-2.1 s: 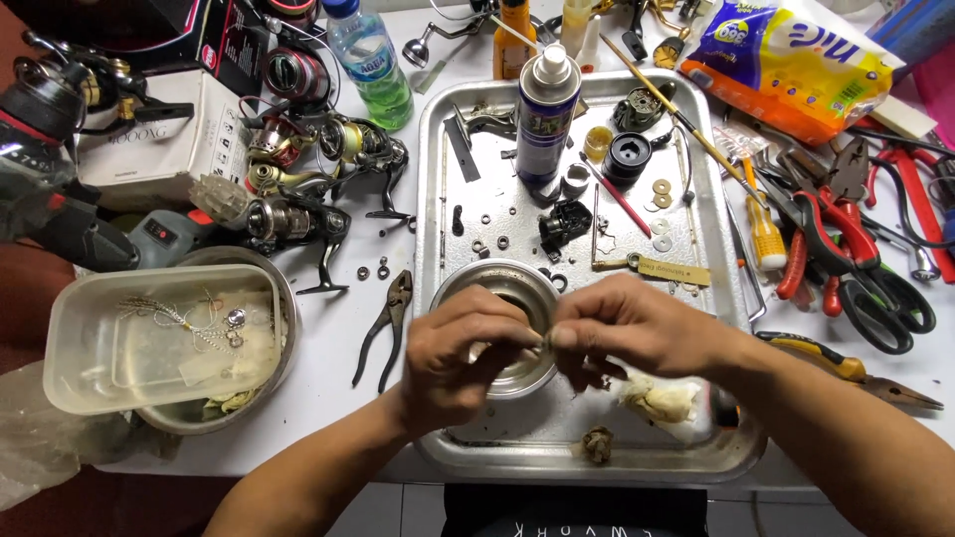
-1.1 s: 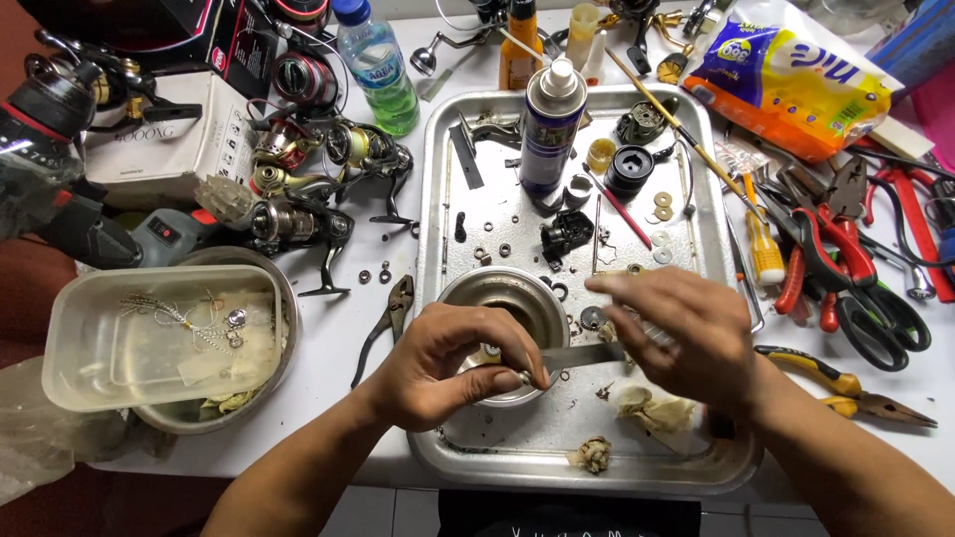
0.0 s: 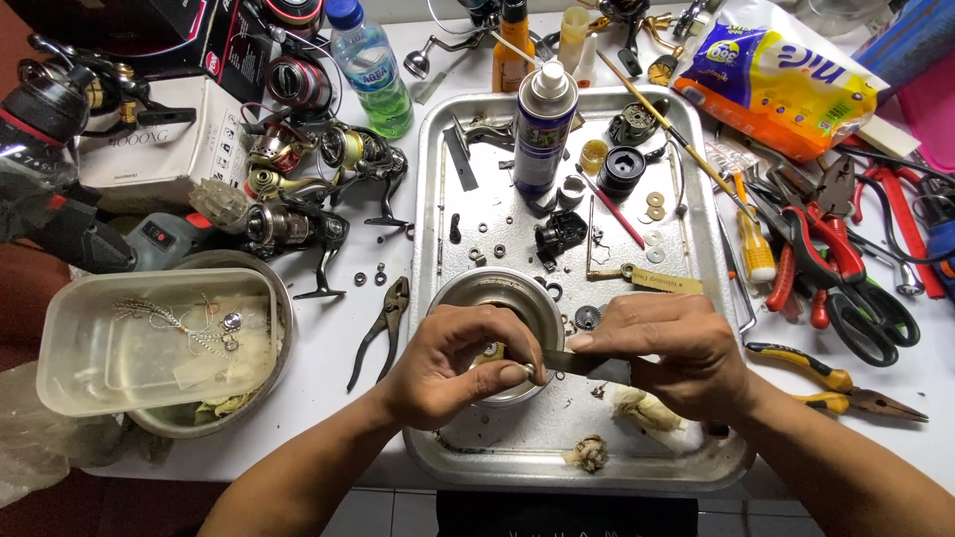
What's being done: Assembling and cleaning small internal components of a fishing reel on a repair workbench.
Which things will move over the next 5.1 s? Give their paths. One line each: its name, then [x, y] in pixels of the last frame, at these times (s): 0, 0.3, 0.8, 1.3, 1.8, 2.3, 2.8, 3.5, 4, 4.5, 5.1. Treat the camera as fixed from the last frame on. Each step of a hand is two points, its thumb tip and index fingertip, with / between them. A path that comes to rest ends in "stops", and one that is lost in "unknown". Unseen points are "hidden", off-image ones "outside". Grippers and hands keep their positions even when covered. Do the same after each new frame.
small metal reel part: [530, 370] [533, 365] [501, 348] [526, 373] [496, 356] [528, 356] [548, 362] [553, 370] stops
grey sandpaper strip: [585, 365] [583, 348] [560, 342] [568, 341] [566, 334] [583, 354] [590, 360] [565, 364] [567, 363] [563, 365] [558, 372]
left hand: [530, 373]/[532, 368] [530, 365]/[534, 357] [500, 355]/[506, 348] [527, 371]/[532, 366] [498, 363]/[503, 351] [527, 356]/[531, 349] [544, 358]/[547, 353] [552, 363]/[553, 359] [553, 372]/[558, 360] [551, 357]/[552, 356] [550, 362]/[549, 366]
right hand: [588, 372]/[571, 351] [644, 336]/[573, 314] [593, 332]/[596, 359] [586, 337]/[593, 362] [581, 314]/[563, 289] [593, 369]/[573, 345] [592, 370]/[579, 356] [569, 355]/[568, 367] [568, 353]/[557, 368] [571, 355]/[571, 378] [563, 371]/[569, 395]

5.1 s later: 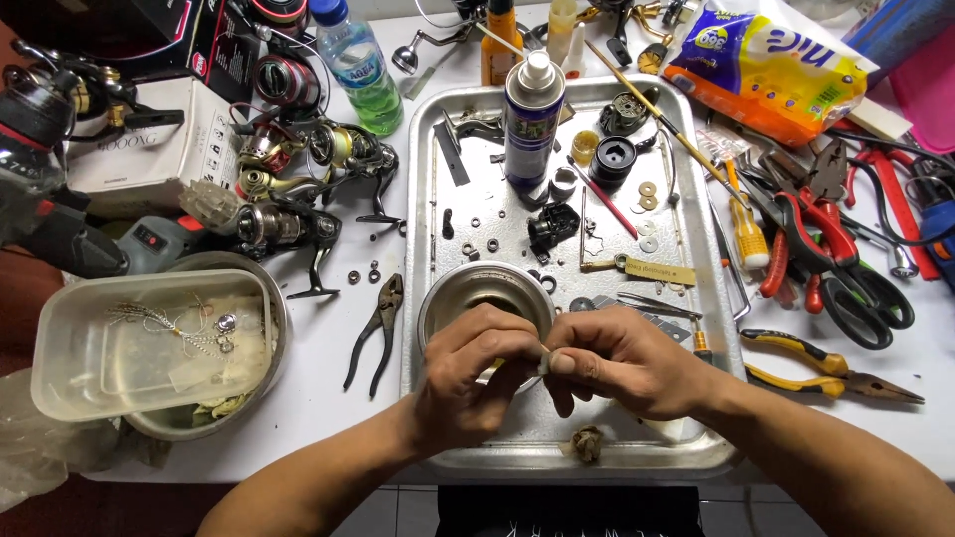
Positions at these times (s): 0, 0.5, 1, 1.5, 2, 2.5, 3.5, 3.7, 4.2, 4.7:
grey sandpaper strip: [548, 362] [544, 360] [550, 355] [552, 367] [543, 357] [545, 370] [560, 333] [552, 356] [545, 365] [536, 364]
right hand: [552, 361]/[559, 385] [549, 358]/[557, 382] [557, 350]/[558, 374] [558, 364]/[559, 380] [556, 359]/[563, 380] [557, 361]/[546, 378] [571, 329]/[572, 360] [557, 357]/[574, 382] [548, 364]/[564, 391] [543, 363]/[562, 390]

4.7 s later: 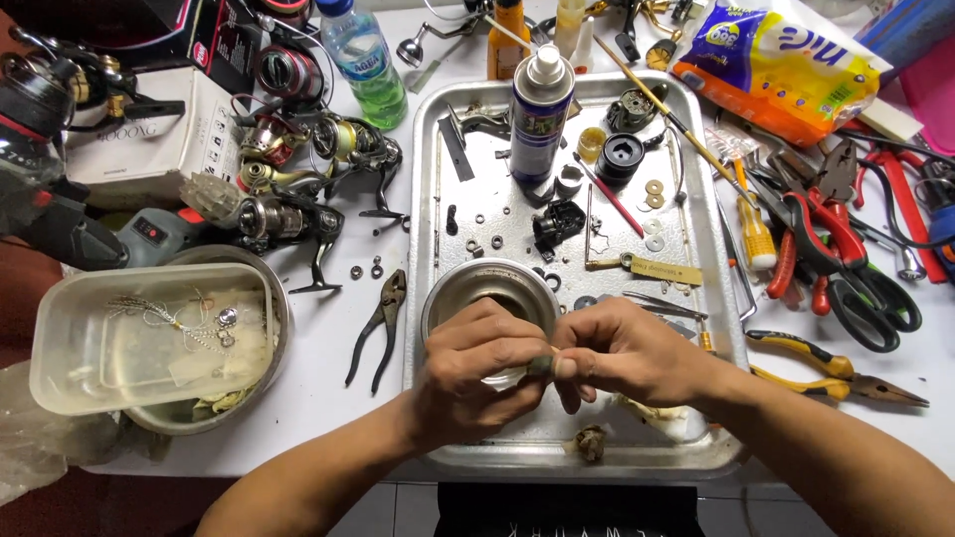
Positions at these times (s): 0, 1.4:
small metal reel part: [546, 365] [540, 342]
grey sandpaper strip: [543, 364] [558, 351]
left hand: [553, 371]/[556, 352] [544, 349]/[543, 336]
right hand: [551, 364]/[569, 391] [563, 341]/[556, 381]

